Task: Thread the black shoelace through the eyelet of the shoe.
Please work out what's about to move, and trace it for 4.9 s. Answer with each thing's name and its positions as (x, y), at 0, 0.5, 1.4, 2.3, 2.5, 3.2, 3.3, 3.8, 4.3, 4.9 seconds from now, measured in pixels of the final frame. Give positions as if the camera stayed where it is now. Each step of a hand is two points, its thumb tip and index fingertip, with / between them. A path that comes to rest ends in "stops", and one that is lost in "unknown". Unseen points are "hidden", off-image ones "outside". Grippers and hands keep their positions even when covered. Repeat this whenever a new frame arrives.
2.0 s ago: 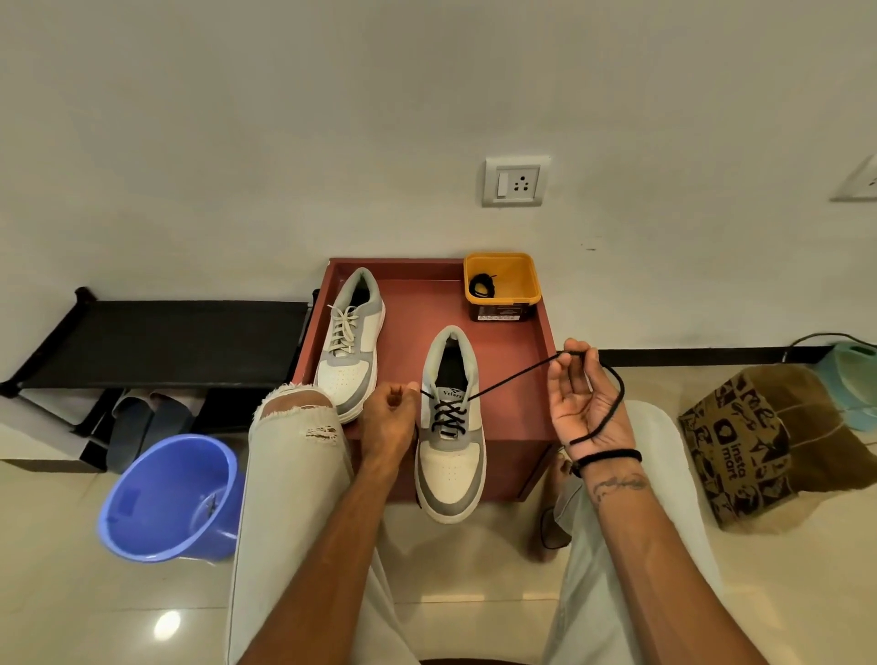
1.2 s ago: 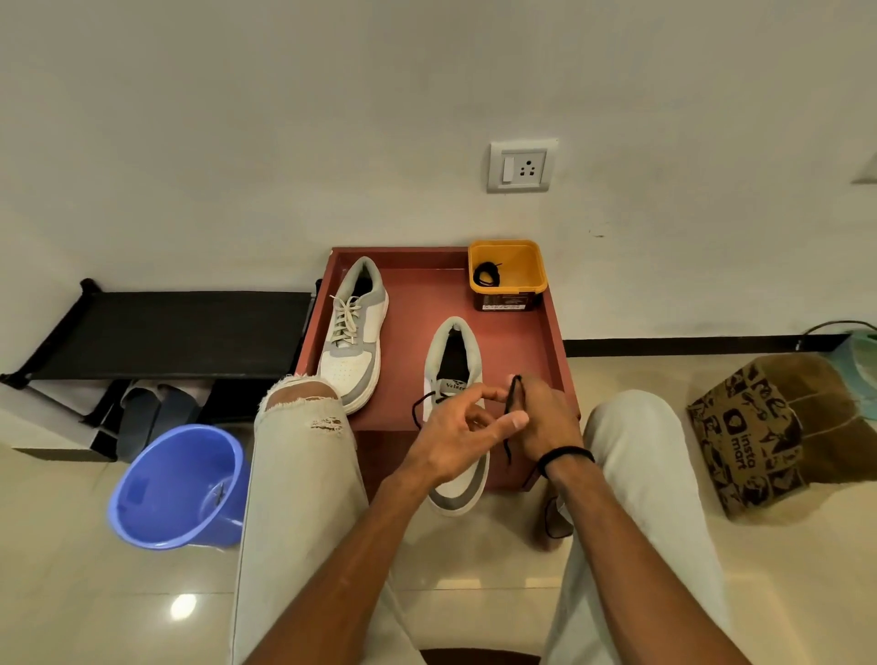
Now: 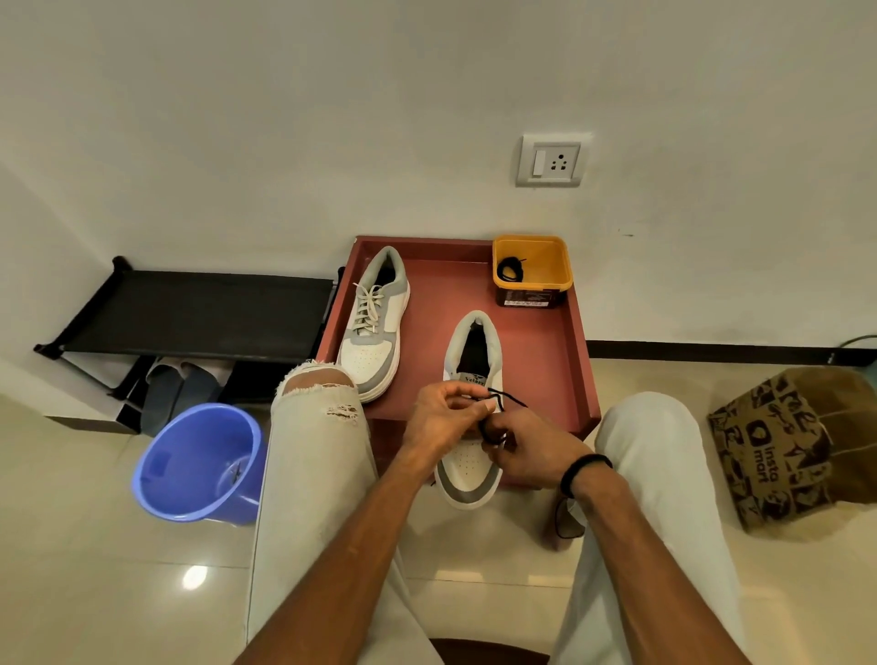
black shoelace: (491, 404) (488, 394) (470, 396) stops
left hand: (496, 404)/(489, 395) (522, 433)/(509, 426) (457, 378)/(445, 370) (442, 374)/(440, 367) (442, 378)/(441, 369) (442, 368)/(443, 367) (432, 363)/(434, 365) (444, 376)/(442, 355) (406, 359)/(395, 338) (404, 370)/(400, 362)
right hand: (493, 450)/(480, 445) (513, 382)/(510, 372) (473, 374)/(469, 367) (467, 376)/(463, 371) (463, 377)/(458, 370) (466, 395)/(473, 375) (466, 401)/(475, 375) (468, 420)/(478, 374) (468, 423)/(479, 372) (472, 423)/(483, 369)

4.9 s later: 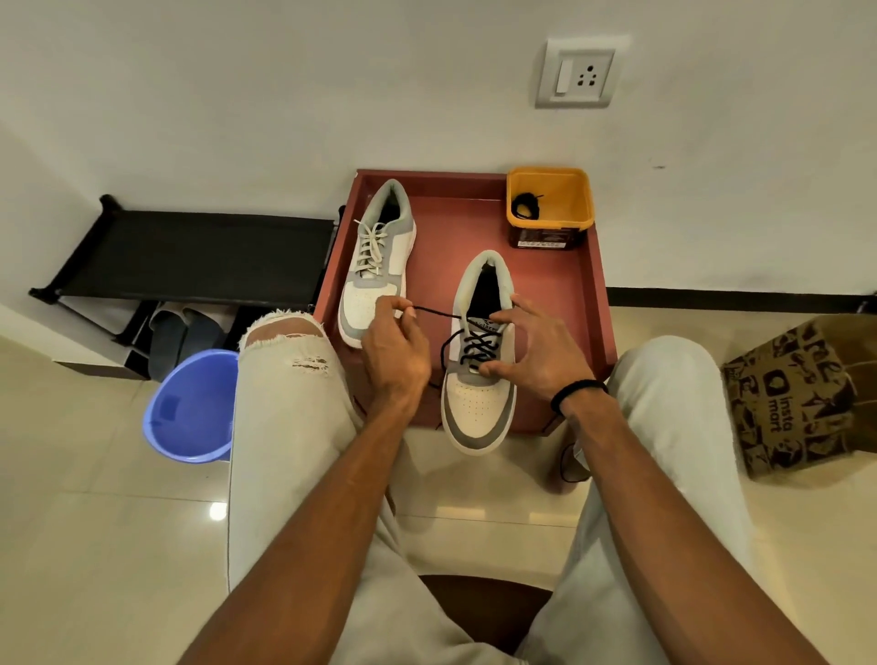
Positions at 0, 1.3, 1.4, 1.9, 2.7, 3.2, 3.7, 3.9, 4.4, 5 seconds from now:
black shoelace: (474, 339) (485, 335) (485, 335) (487, 340) (486, 344) (491, 348) (484, 340) (485, 342) (488, 346) (494, 338)
left hand: (410, 312)/(406, 304) (426, 336)/(437, 316) (440, 328)/(447, 308) (495, 323)/(482, 305) (484, 317)/(474, 294) (500, 335)/(497, 316) (481, 311)/(478, 302) (487, 306)/(483, 301) (493, 317)/(490, 311) (499, 315)/(499, 305)
right hand: (481, 369)/(495, 313) (574, 304)/(575, 299) (545, 315)/(545, 305) (504, 344)/(501, 332) (517, 330)/(508, 318) (503, 324)/(501, 326) (504, 337)/(497, 305) (504, 333)/(502, 305) (510, 334)/(507, 309) (513, 328)/(520, 300)

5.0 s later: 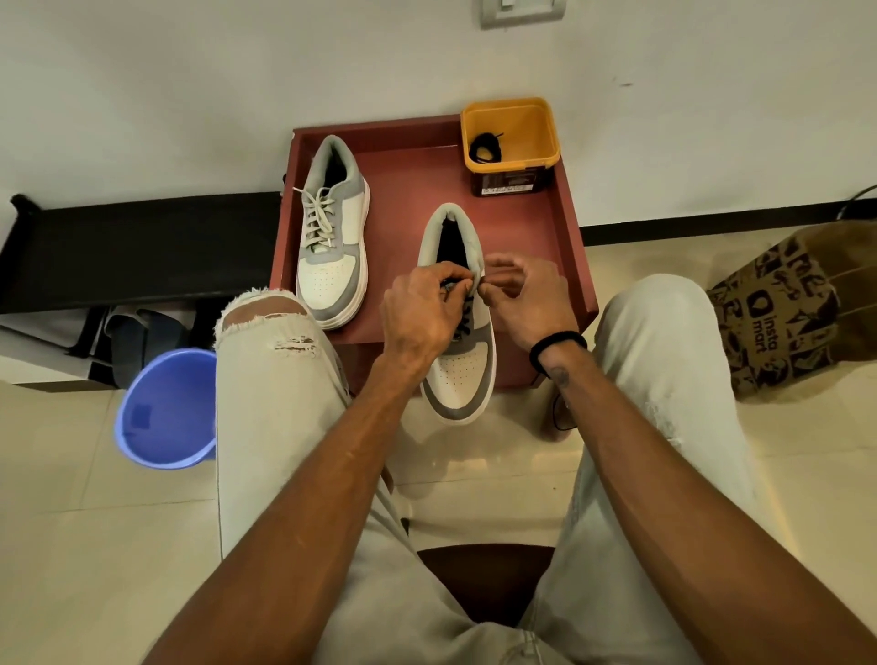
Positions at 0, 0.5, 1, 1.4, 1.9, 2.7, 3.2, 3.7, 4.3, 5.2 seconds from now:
left hand: (467, 276)/(465, 265) (483, 284)/(463, 267) (483, 292)/(449, 283) (463, 280)/(441, 260) (438, 255)/(438, 244) (442, 263)/(441, 247) (458, 305)/(442, 260) (438, 294)/(422, 258) (458, 305)/(421, 252) (483, 331)/(426, 256)
right hand: (483, 288)/(487, 257) (492, 283)/(500, 266) (505, 291)/(512, 277) (560, 253)/(580, 229) (493, 279)/(496, 285) (529, 231)/(535, 236) (521, 247)/(513, 253) (554, 222)/(551, 227) (520, 225)/(522, 210) (462, 277)/(459, 276)

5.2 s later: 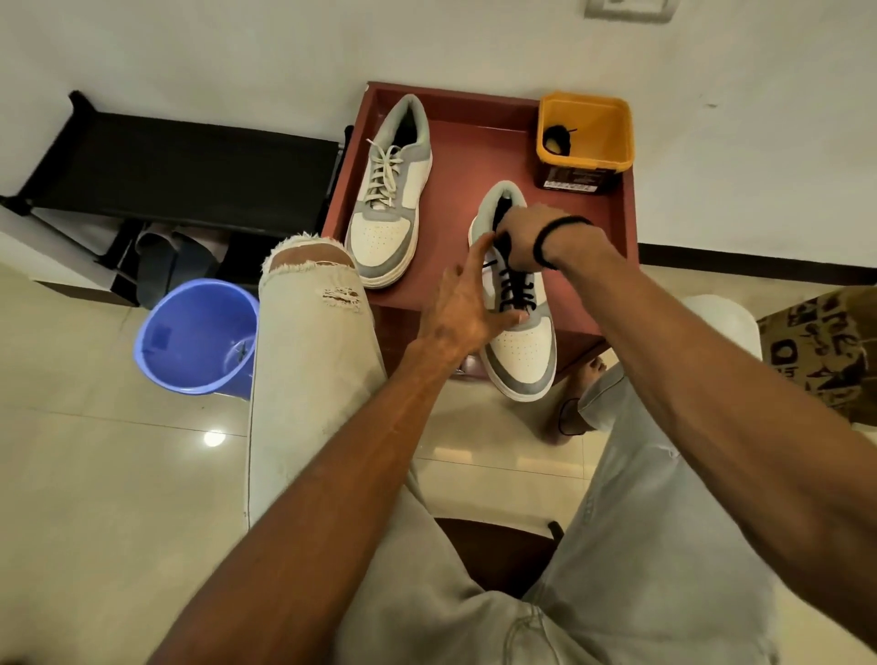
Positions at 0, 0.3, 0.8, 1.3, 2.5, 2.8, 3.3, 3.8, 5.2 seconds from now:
black shoelace: (515, 287) (515, 287) (515, 287) (515, 287) (511, 285) (512, 283) (506, 277) (509, 278) (549, 296)
left hand: (528, 318)/(487, 233) (523, 319)/(484, 234) (518, 317)/(486, 233) (507, 297)/(473, 256) (499, 251)/(487, 255) (507, 251)/(478, 240) (524, 308)/(493, 225) (458, 264)/(450, 285) (680, 90)/(657, 80)
right hand: (517, 260)/(512, 260) (513, 258)/(514, 260) (505, 235)/(515, 246) (517, 283)/(544, 264) (533, 260)/(530, 273) (537, 257)/(549, 235) (509, 241)/(496, 234) (532, 223)/(535, 275) (576, 198)/(564, 178)

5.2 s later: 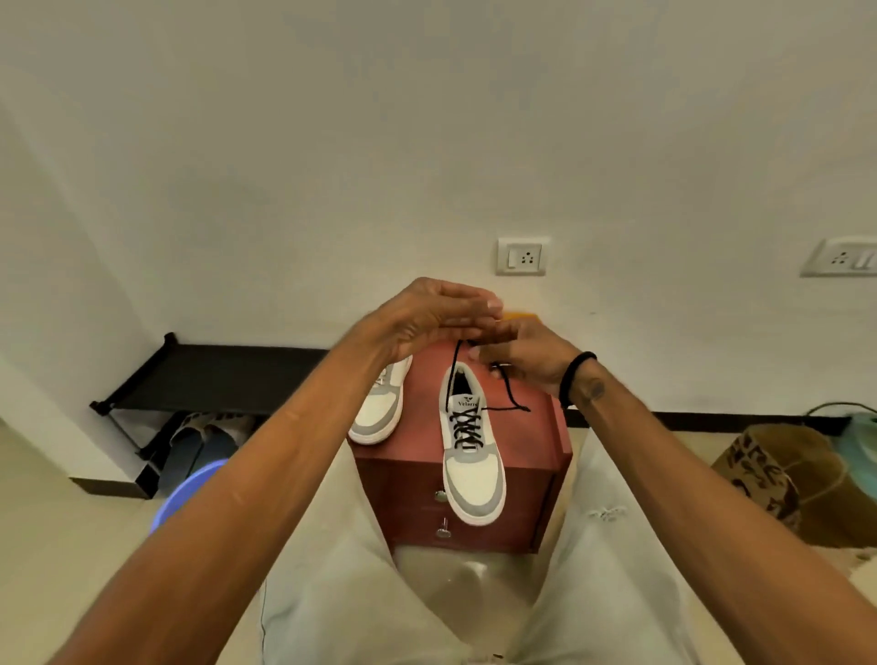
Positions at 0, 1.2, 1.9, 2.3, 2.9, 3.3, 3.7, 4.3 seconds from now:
left hand: (492, 310)/(492, 306) (454, 398)/(464, 399) (374, 374)/(369, 374) (444, 426)/(441, 418) (443, 404)/(442, 408) (420, 408)/(420, 424) (422, 433)/(425, 430) (442, 414)/(455, 423)
right hand: (475, 359)/(470, 351) (470, 414)/(465, 401) (545, 404)/(546, 404) (485, 437)/(488, 429) (478, 418)/(478, 417) (496, 409)/(494, 414) (506, 417)/(503, 417) (511, 398)/(506, 405)

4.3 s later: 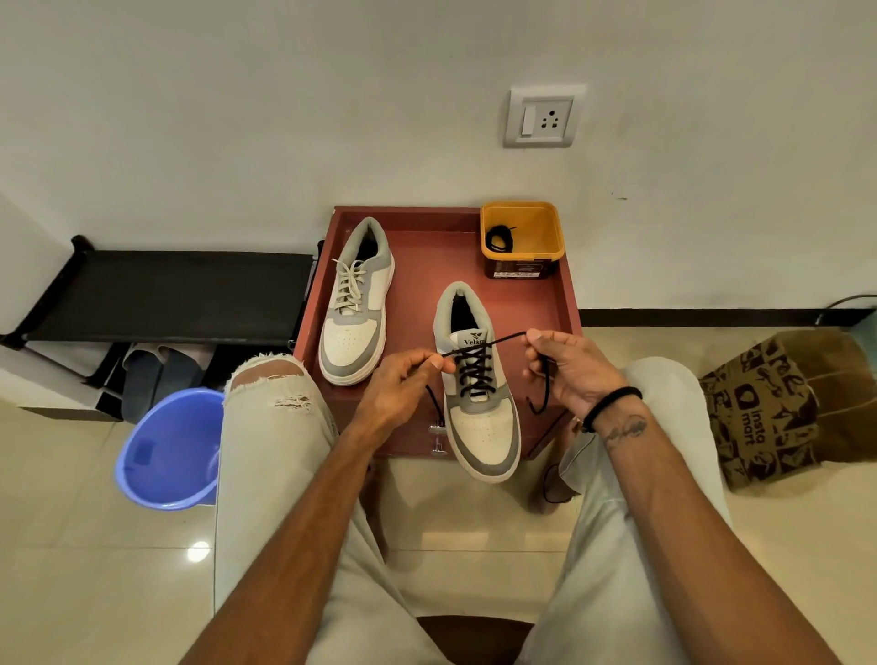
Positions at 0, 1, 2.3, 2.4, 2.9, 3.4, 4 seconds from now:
left hand: (438, 357)/(455, 367) (465, 341)/(468, 334) (482, 340)/(479, 323) (480, 339)/(477, 322) (479, 337)/(484, 327) stops
right hand: (528, 335)/(521, 344) (515, 335)/(511, 334) (488, 346)/(482, 326) (484, 342)/(481, 326) (500, 332)/(495, 319) (497, 346)/(487, 338) (491, 340)/(495, 334)

